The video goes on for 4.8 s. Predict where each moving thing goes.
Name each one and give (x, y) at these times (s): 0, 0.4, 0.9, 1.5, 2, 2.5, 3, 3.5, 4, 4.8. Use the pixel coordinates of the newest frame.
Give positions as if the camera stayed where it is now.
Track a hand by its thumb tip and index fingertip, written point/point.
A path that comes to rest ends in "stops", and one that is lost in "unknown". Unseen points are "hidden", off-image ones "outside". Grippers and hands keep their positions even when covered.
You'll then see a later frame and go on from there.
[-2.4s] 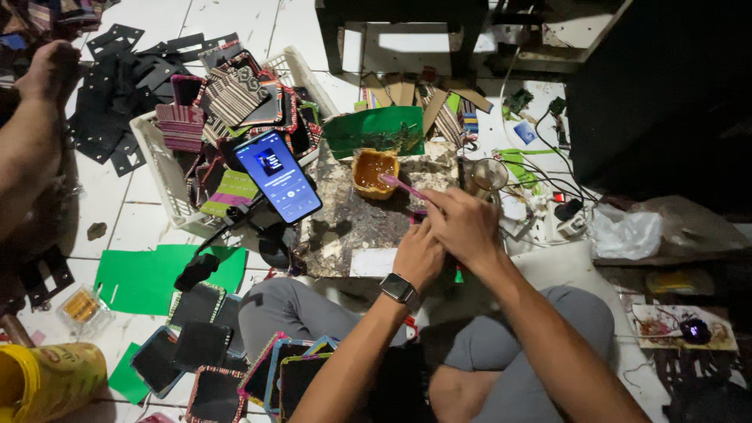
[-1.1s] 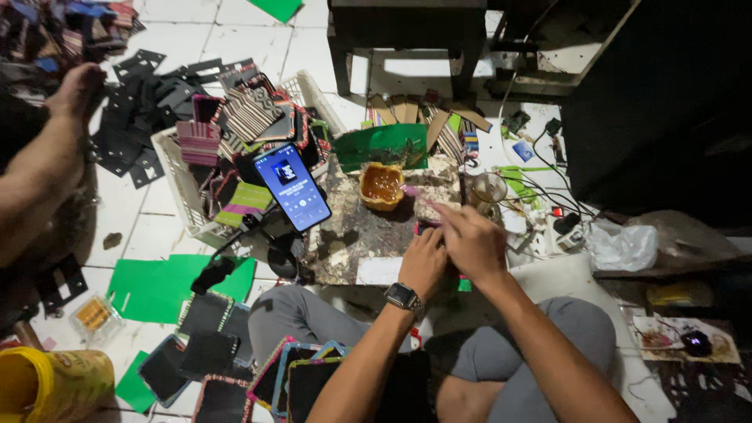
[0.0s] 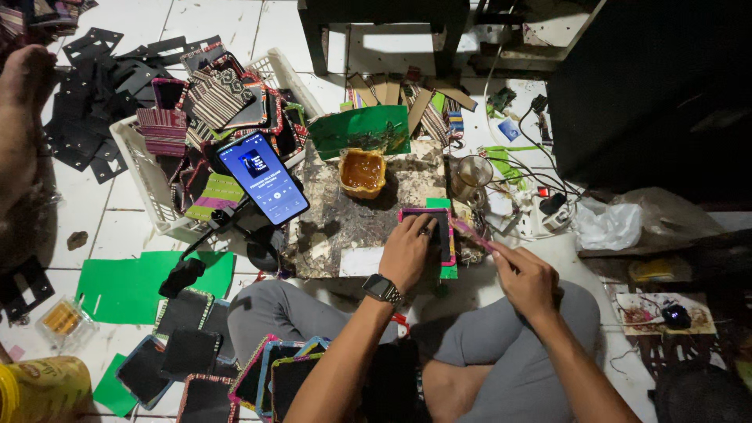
pink toothbrush: (479, 242) (484, 276) (478, 234) (483, 270) (483, 266) (483, 271) (475, 225) (481, 228) (476, 238) (480, 280)
left hand: (427, 237)/(438, 220) (428, 237)/(438, 222) (426, 239)/(438, 221) (425, 239)/(438, 223) (432, 242)/(438, 223) stops
right hand: (496, 254)/(489, 244) (504, 289)/(497, 279) (497, 248)/(490, 239) (503, 284)/(494, 274) (500, 281)/(493, 271) (504, 287)/(496, 278) (492, 239)/(484, 230) (501, 244)/(494, 236) (496, 252)/(489, 242) (499, 295)/(493, 285)

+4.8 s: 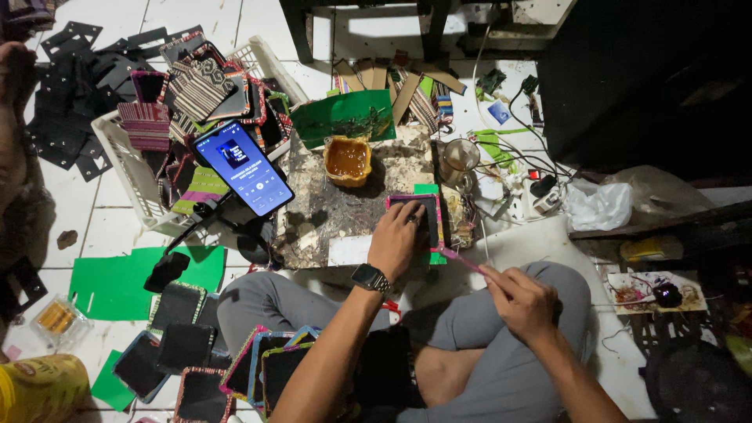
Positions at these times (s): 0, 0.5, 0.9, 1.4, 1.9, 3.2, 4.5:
pink toothbrush: (468, 263) (469, 253) (463, 209) (467, 260) (504, 249) stops
black fabric square with pink trim: (416, 222) (416, 222) (416, 222) (415, 220) (402, 241) (389, 230) (196, 290)
left hand: (425, 231)/(424, 209) (418, 225)/(427, 207) (425, 230)/(426, 208) (419, 226)/(424, 207) (383, 253)/(386, 248) (378, 241)/(361, 240) (172, 339)/(144, 353)
right hand: (487, 277)/(480, 268) (489, 268)/(483, 260) (478, 220)/(472, 213) (484, 275)/(477, 264) (516, 271)/(514, 258) stops

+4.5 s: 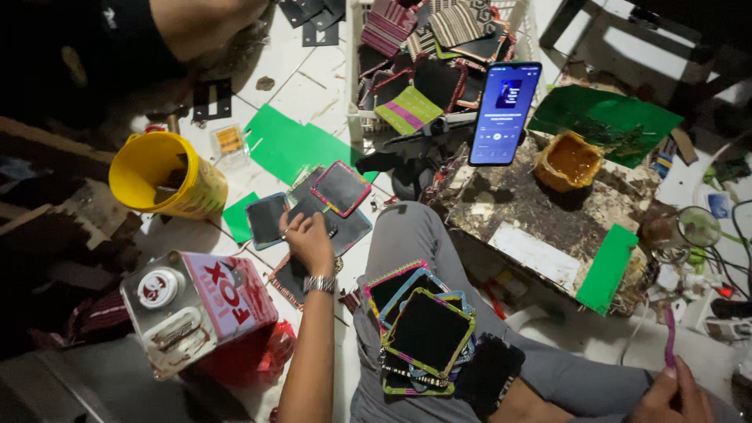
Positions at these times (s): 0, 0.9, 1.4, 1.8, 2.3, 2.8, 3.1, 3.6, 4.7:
pink toothbrush: (671, 341) (679, 344) (691, 355) (688, 350) (686, 340) (684, 339) (680, 339) (688, 274) (636, 178)
black fabric square with black-and-white patterned edge: (488, 374) (488, 374) (510, 369) (612, 290) (601, 264) (613, 269) (613, 268) (611, 268) (605, 264)
left hand: (315, 216)/(287, 212) (490, 344)/(490, 330) (505, 347)/(509, 348) (593, 278)/(613, 263) (604, 278)/(630, 258) (619, 281)/(638, 262) (612, 280)/(641, 263) (614, 278)/(634, 262) (613, 276)/(622, 255)
right hand: (669, 372)/(678, 358) (681, 377)/(684, 364) (695, 391)/(694, 375) (691, 381)/(696, 368) (688, 373)/(693, 359) (686, 370)/(691, 357) (684, 370)/(688, 357) (699, 299)/(704, 285) (658, 193)/(655, 195)

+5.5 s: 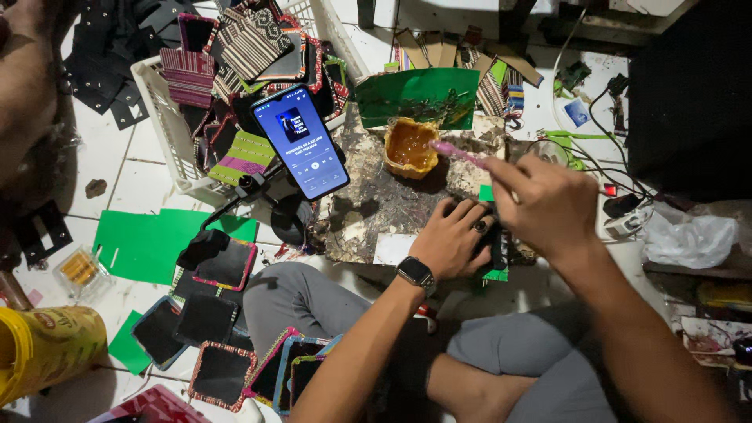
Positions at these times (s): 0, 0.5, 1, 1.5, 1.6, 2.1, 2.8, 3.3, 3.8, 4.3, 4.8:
pink toothbrush: (468, 157) (514, 135) (516, 144) (504, 173) (529, 180) (559, 240) (540, 228) (544, 279) (539, 225) (545, 277) (546, 281)
right hand: (495, 169)/(489, 164) (541, 166)/(534, 151) (543, 173)/(539, 151) (526, 195)/(515, 178) (550, 203)/(541, 184) (579, 262)/(571, 248) (562, 248)/(556, 236) (569, 294)/(561, 285) (560, 244)/(555, 232) (568, 291)/(561, 281) (571, 296)/(562, 285)

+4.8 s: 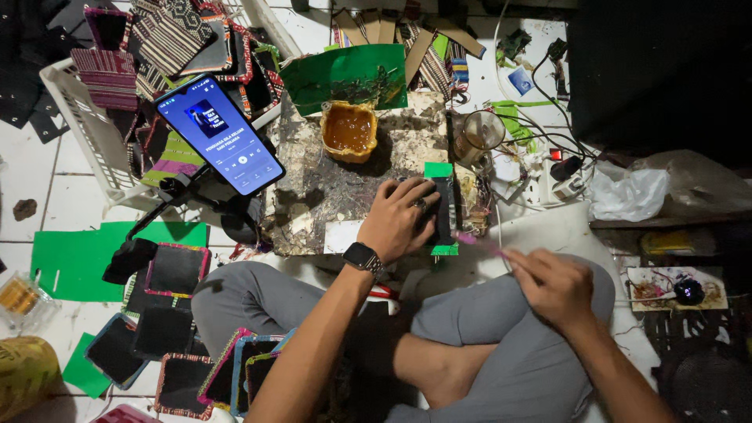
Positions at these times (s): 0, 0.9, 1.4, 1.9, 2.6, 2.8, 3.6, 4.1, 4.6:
pink toothbrush: (491, 249) (478, 262) (483, 257) (478, 197) (469, 193) (481, 193) (483, 201) stops
right hand: (515, 260)/(505, 251) (513, 276)/(495, 266) (515, 272)/(502, 261) (500, 212)/(492, 204) (492, 205)/(484, 197) (507, 211)/(498, 202) (506, 215)/(496, 205) stops

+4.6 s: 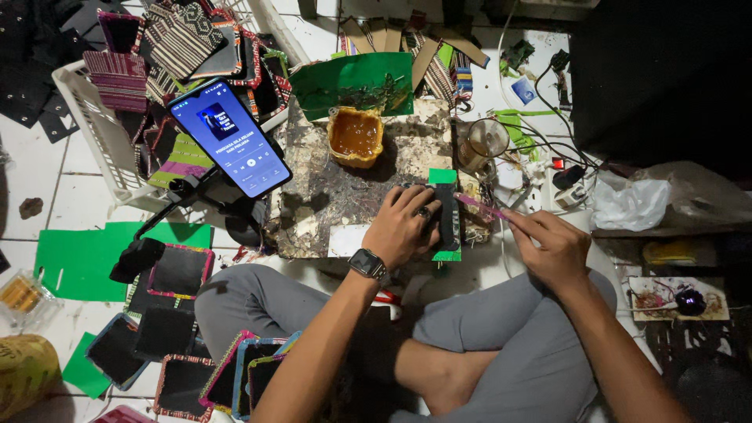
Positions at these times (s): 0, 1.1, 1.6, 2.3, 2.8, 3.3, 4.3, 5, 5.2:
pink toothbrush: (489, 209) (493, 227) (495, 234) (548, 244) (564, 253) (561, 258) (531, 231) (372, 135) (374, 140)
black fabric square with black-and-white patterned edge: (432, 217) (432, 217) (431, 217) (434, 219) (406, 223) (420, 226) (429, 214) stops
left hand: (439, 226)/(441, 203) (439, 226)/(440, 204) (437, 225)/(439, 205) (434, 214)/(425, 181) (381, 204)/(356, 181) (422, 250)/(431, 233) (436, 234)/(448, 214) (432, 233)/(429, 233) (431, 231)/(426, 231)
right hand: (512, 224)/(505, 215) (513, 237)/(505, 227) (512, 246)/(504, 235) (568, 272)/(564, 256) (584, 277)/(578, 262) (582, 280)/(573, 265) (545, 255)/(542, 239) (389, 144)/(386, 143) (398, 145)/(393, 147)

